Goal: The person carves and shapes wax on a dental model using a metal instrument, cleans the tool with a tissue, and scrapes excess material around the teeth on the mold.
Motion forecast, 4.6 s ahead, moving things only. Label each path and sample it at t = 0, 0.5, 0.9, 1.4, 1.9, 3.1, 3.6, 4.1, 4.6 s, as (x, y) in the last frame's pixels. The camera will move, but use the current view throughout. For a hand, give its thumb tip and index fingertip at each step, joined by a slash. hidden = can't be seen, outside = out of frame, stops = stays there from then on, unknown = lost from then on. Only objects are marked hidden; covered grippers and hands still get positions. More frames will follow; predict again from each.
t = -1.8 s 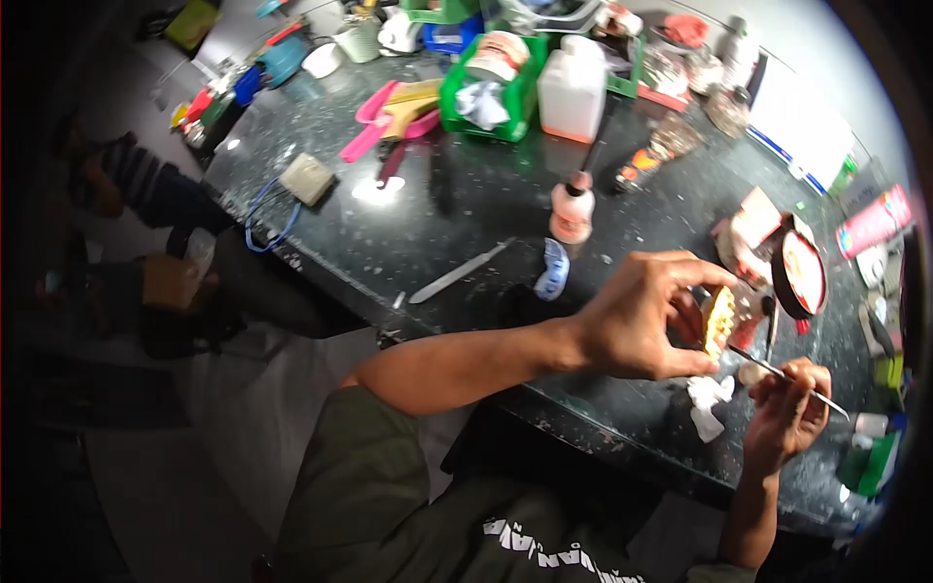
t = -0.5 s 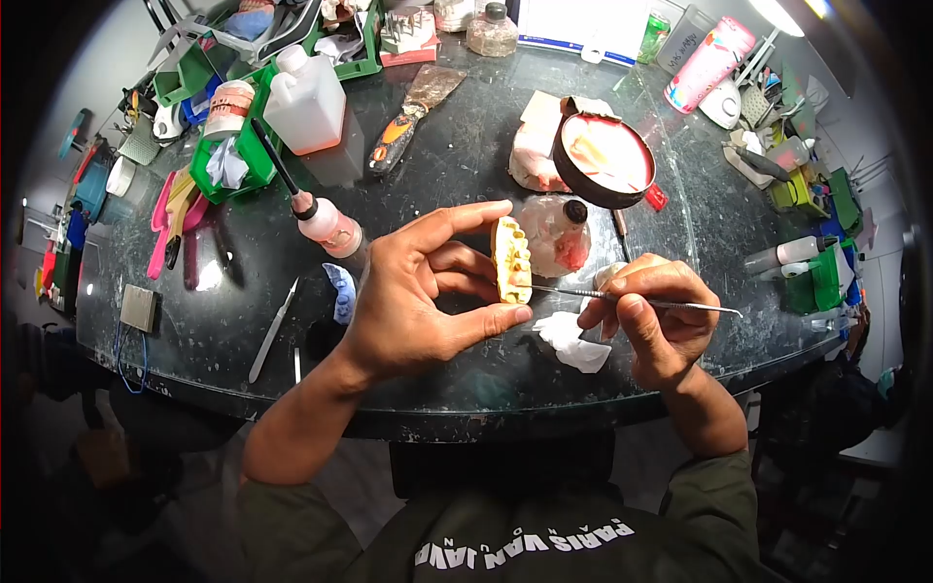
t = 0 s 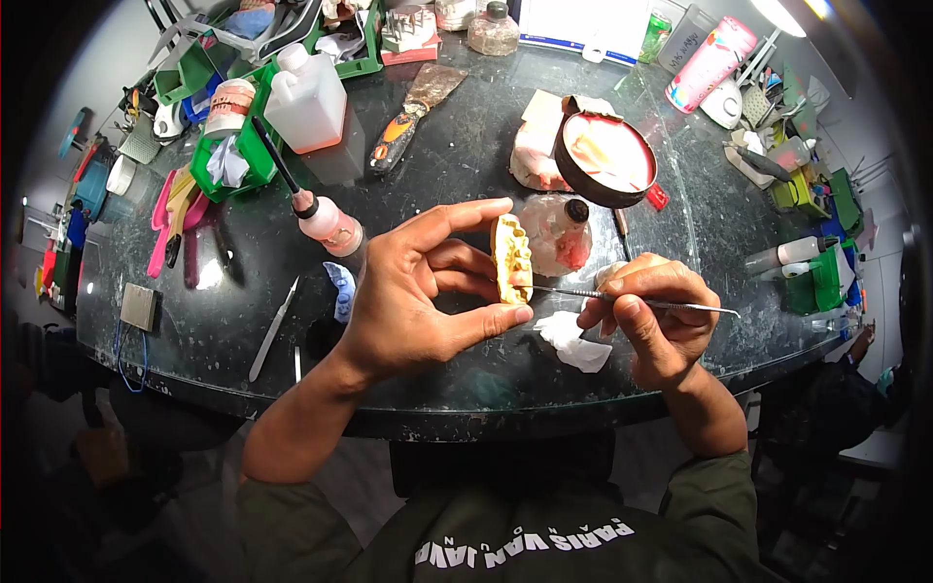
yellow dental model: (512, 259) (503, 261) (509, 270) (511, 270) (511, 268) (492, 261) (497, 265) (503, 256) (510, 262)
metal wax carving instrument: (630, 299) (641, 303) (635, 307) (633, 309) (634, 313) (672, 253) (671, 249) (681, 272) (639, 317)
left hand: (516, 318)/(505, 203) (514, 307)/(500, 208) (520, 313)/(511, 217) (521, 313)/(515, 219) (519, 310)/(517, 216) (506, 310)/(496, 224) (510, 317)/(494, 219) (512, 300)/(507, 205) (515, 309)/(511, 211)
right hand: (618, 298)/(612, 293) (627, 306)/(626, 291) (603, 325)/(614, 290) (600, 327)/(613, 294) (604, 318)/(611, 298) (688, 257)/(673, 231) (687, 254)/(667, 234) (669, 261)/(667, 246) (613, 328)/(620, 297)

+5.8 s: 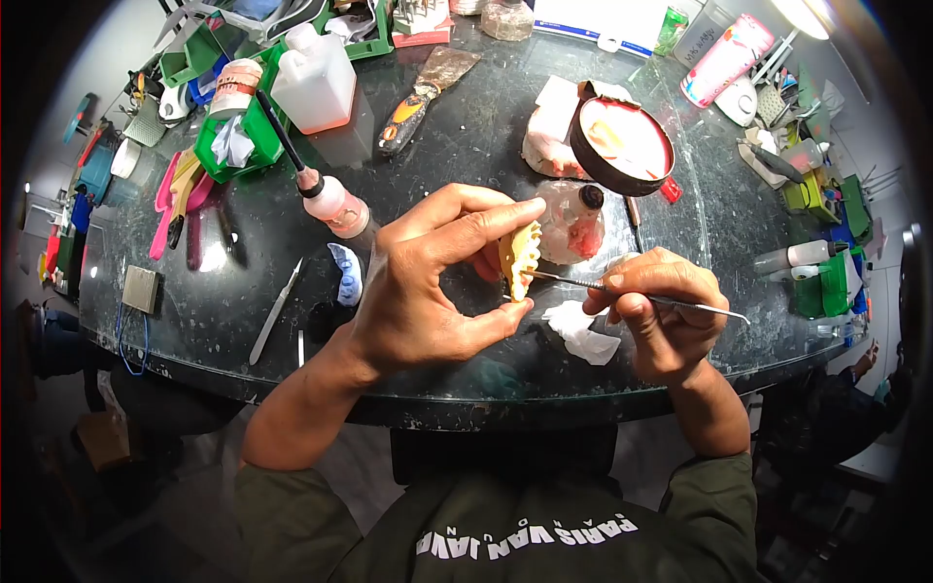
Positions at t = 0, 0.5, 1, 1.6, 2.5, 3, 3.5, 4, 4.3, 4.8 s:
yellow dental model: (520, 258) (520, 258) (519, 258) (518, 255) (513, 235) (517, 240) (527, 254) (527, 254) (526, 254) (521, 247)
metal wax carving instrument: (639, 296) (639, 296) (638, 303) (685, 291) (702, 269) (677, 297) (639, 324) (637, 326) (634, 328) (682, 266)
left hand: (514, 300)/(541, 207) (514, 301)/(539, 208) (514, 301)/(542, 210) (515, 297)/(541, 204) (520, 296)/(503, 180) (523, 303)/(510, 185) (534, 320)/(529, 200) (535, 321)/(527, 199) (535, 322)/(527, 198) (523, 306)/(520, 189)
right hand: (612, 298)/(610, 284) (613, 301)/(612, 288) (609, 308)/(610, 298) (665, 286)/(662, 273) (693, 256)/(692, 247) (652, 295)/(659, 279) (606, 339)/(628, 311) (607, 340)/(625, 316) (603, 346)/(621, 319) (660, 260)/(672, 255)

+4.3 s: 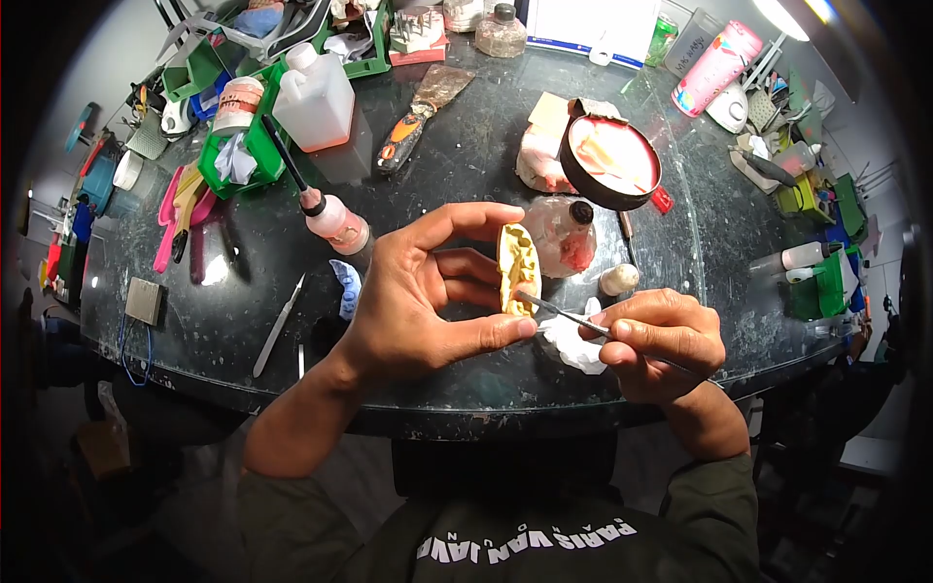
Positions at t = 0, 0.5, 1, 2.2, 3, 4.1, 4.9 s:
metal wax carving instrument: (622, 337) (669, 276) (623, 328) (618, 332) (663, 315) (660, 318) (708, 257)
left hand: (528, 333)/(519, 216) (517, 319)/(513, 207) (516, 326)/(517, 211) (516, 329)/(529, 217) (522, 322)/(519, 211) (521, 326)/(527, 213) (520, 309)/(522, 207)
right hand: (594, 355)/(610, 329) (648, 271)/(660, 266) (592, 341)/(610, 318) (583, 346)/(601, 321) (626, 299)/(644, 288) (617, 304)/(634, 293) (693, 249)/(707, 244)

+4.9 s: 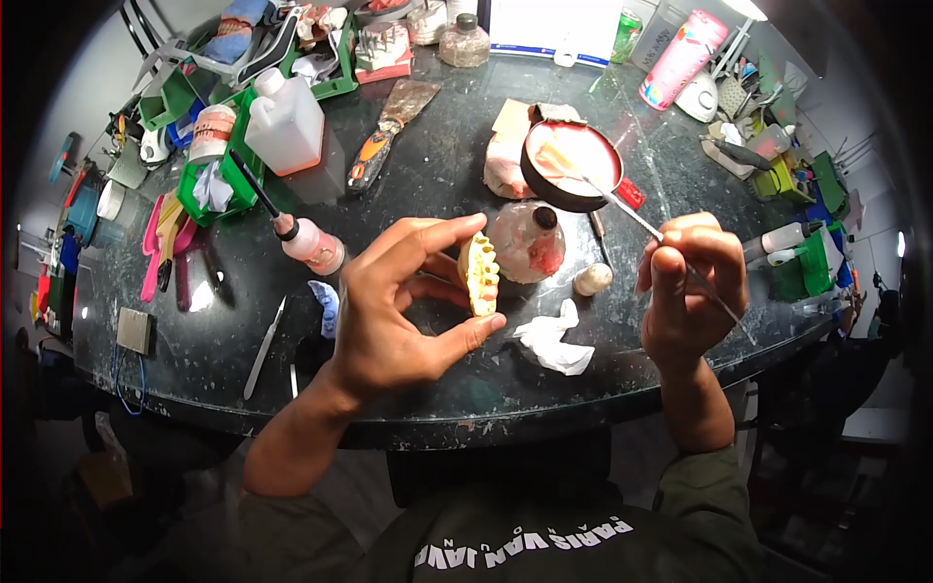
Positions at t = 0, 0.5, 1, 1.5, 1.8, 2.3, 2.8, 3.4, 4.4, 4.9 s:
metal wax carving instrument: (674, 251) (702, 200) (634, 300) (617, 306) (617, 306) (627, 299) (620, 305) (615, 298) (651, 265) (611, 307)
left hand: (490, 318)/(482, 219) (487, 307)/(484, 227) (503, 331)/(478, 235) (503, 333)/(486, 241) (504, 333)/(486, 241) (503, 333)/(481, 235) (504, 333)/(483, 235) (496, 335)/(490, 228) stops
right hand: (656, 245)/(671, 238) (698, 191)/(690, 185) (617, 308)/(623, 284) (588, 317)/(600, 289) (589, 315)/(602, 289) (608, 307)/(617, 287) (597, 315)/(604, 289) (613, 299)/(605, 286) (649, 262)/(641, 251) (608, 307)/(597, 290)

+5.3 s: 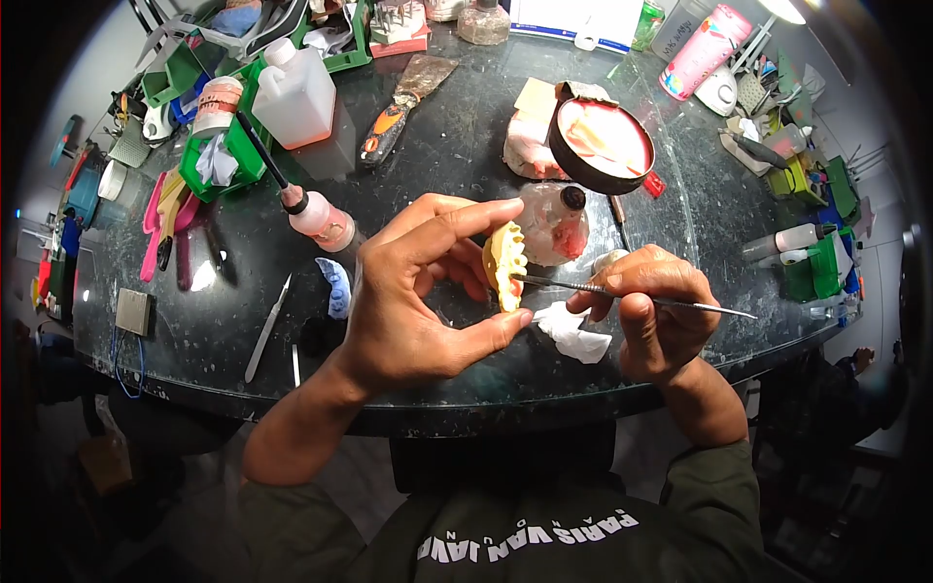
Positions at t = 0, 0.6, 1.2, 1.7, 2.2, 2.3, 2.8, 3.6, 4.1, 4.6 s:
metal wax carving instrument: (636, 297) (630, 297) (637, 302) (658, 298) (684, 251) (683, 255) (635, 309) (632, 312) stops
right hand: (618, 302)/(610, 282) (610, 303)/(602, 290) (614, 304)/(606, 298) (644, 293)/(630, 283) (675, 252)/(671, 233) (670, 258)/(666, 239) (596, 321)/(609, 291) (592, 312)/(601, 300) (596, 323)/(605, 308) (590, 328)/(600, 312)

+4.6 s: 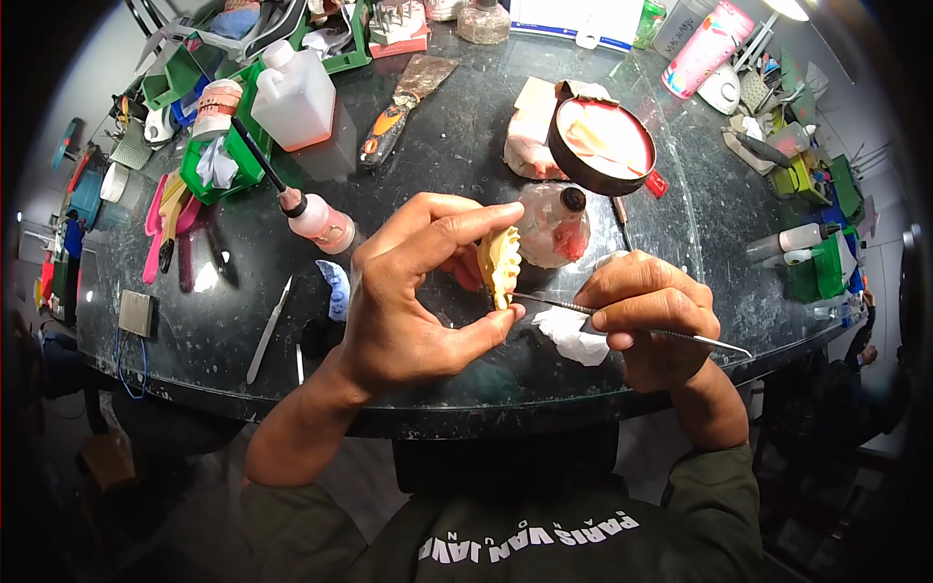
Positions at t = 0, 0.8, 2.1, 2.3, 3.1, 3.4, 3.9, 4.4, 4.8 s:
metal wax carving instrument: (633, 322) (688, 253) (633, 318) (633, 317) (689, 245) (690, 246) (707, 265) (741, 208) (729, 241)
right hand: (589, 333)/(599, 317) (672, 252)/(674, 235) (603, 336)/(612, 300) (602, 330)/(611, 298) (686, 243)/(678, 229) (684, 244)/(678, 229) (703, 268)/(692, 242) (750, 200)/(726, 187) (753, 251)/(725, 226)

